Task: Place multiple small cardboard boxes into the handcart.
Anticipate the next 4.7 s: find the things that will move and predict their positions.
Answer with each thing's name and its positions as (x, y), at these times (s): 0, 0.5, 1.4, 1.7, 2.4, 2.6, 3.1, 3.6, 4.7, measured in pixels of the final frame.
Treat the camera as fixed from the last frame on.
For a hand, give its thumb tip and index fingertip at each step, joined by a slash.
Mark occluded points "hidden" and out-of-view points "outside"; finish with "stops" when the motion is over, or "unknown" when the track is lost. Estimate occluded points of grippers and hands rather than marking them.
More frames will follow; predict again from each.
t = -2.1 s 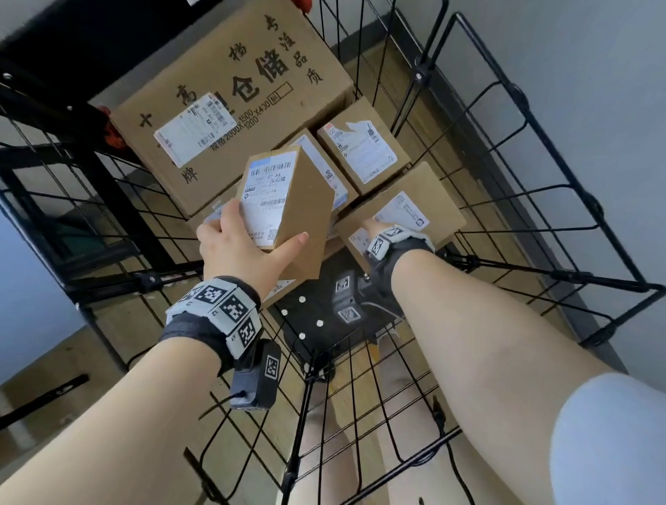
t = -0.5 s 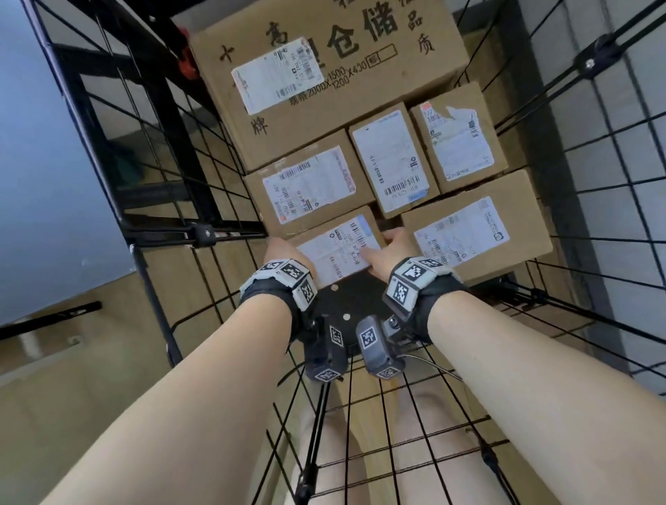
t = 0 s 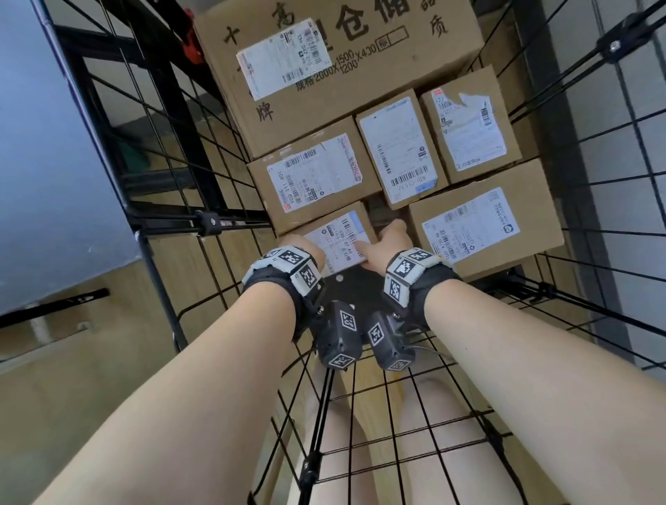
small cardboard box with blue-marked label: (336, 241) (341, 241) (324, 274) stops
right hand: (352, 243)/(381, 232) (366, 237)/(383, 234) (416, 160)/(400, 162) unknown

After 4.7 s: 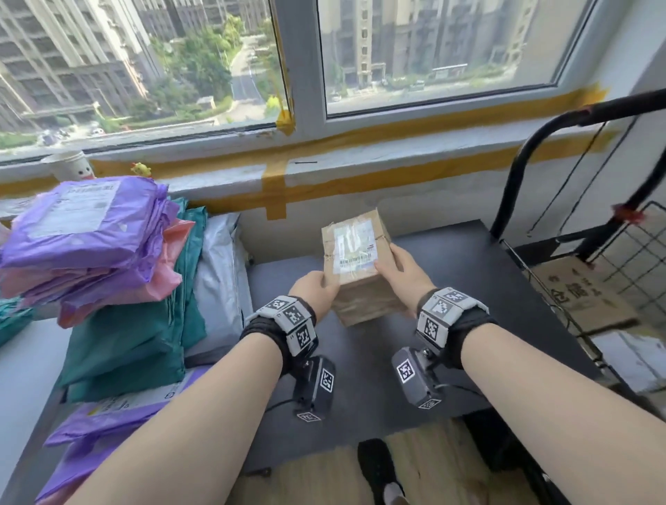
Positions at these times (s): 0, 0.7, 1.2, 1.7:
taped cardboard box with yellowish label: (360, 266) (619, 275) outside outside
left hand: (338, 277)/(336, 284) (611, 293)/(555, 281) outside outside
right hand: (374, 260)/(387, 243) outside outside outside

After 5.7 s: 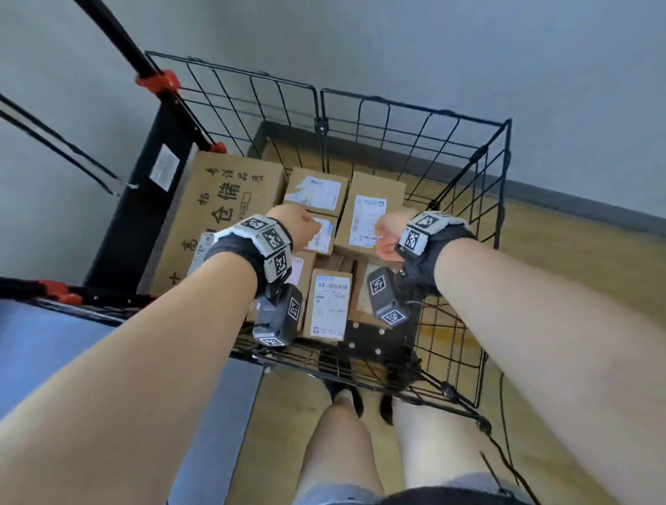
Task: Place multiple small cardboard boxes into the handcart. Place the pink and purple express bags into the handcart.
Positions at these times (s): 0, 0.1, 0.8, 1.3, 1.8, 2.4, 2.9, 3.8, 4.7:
left hand: (315, 223)/(316, 236) (304, 218)/(305, 235) (122, 494)/(124, 469) unknown
right hand: (372, 224)/(376, 222) (367, 209)/(372, 208) (225, 384)/(249, 355) unknown

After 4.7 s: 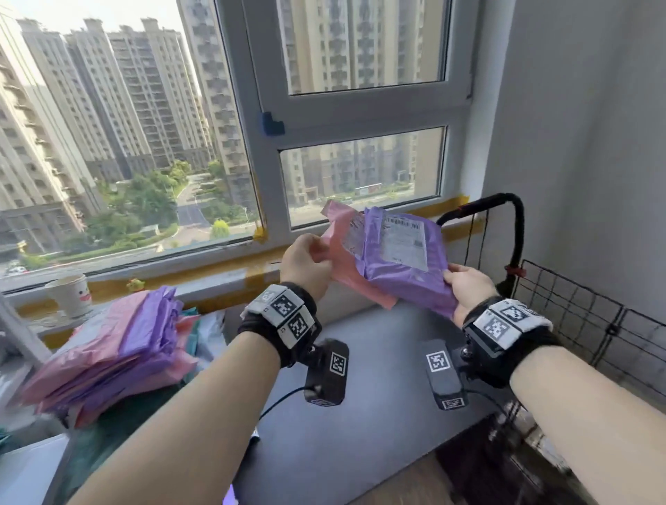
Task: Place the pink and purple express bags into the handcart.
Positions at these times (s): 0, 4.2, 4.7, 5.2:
thick purple express bag: (406, 257) hidden (628, 462) hidden
pink express bag: (347, 250) (611, 496) (610, 486) (611, 489)
left hand: (326, 261)/(331, 246) (575, 422)/(572, 426) (574, 423)/(569, 426) (589, 391)/(577, 393)
right hand: (441, 273)/(440, 265) (636, 495)/outside (590, 472)/(591, 468) (613, 433)/(613, 438)

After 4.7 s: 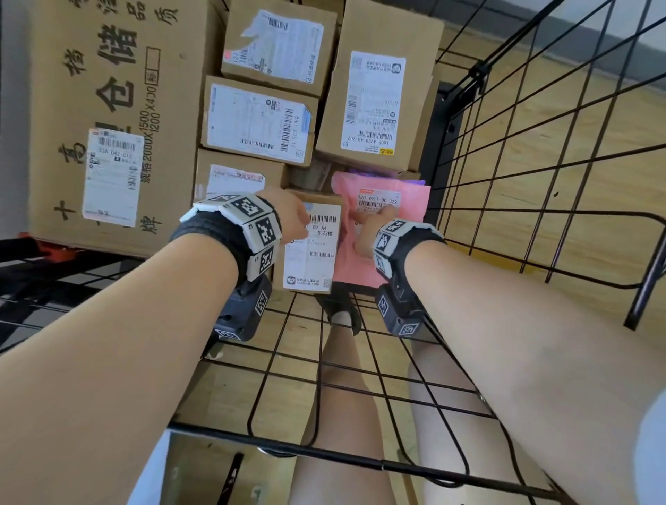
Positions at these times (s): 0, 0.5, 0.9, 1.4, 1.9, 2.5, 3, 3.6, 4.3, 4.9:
left hand: (309, 224)/(307, 215) (293, 198)/(282, 194) (217, 172)/(218, 168) unknown
right hand: (354, 243)/(354, 215) (361, 215)/(363, 203) (367, 177)/(356, 152) unknown

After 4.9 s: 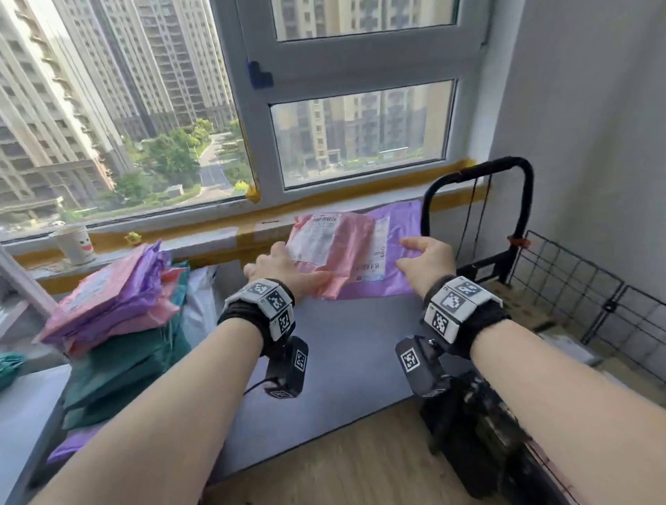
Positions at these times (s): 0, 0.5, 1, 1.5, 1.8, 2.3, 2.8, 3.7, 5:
pink express bag: (329, 248) (550, 263) (629, 288) (618, 320) (599, 340) (585, 364) (591, 371) (583, 453) (601, 435)
flat purple express bag: (387, 252) (609, 284) outside (628, 409) (602, 434) (586, 448) (594, 403) stops
left hand: (329, 271)/(283, 252) (562, 287)/(506, 259) (627, 306)/(583, 276) (605, 327)/(575, 306) (590, 346)/(560, 326) (573, 365)/(552, 349) (580, 374)/(556, 352) (557, 394)/(549, 397) (543, 384)/(543, 385)
right hand: (401, 261)/(400, 241) (645, 293)/(638, 272) outside (664, 408)/(664, 413) (640, 436)/(630, 439) (580, 453)/(586, 467) (612, 391)/(593, 397) (578, 451)/(603, 482) (548, 393)/(562, 412)

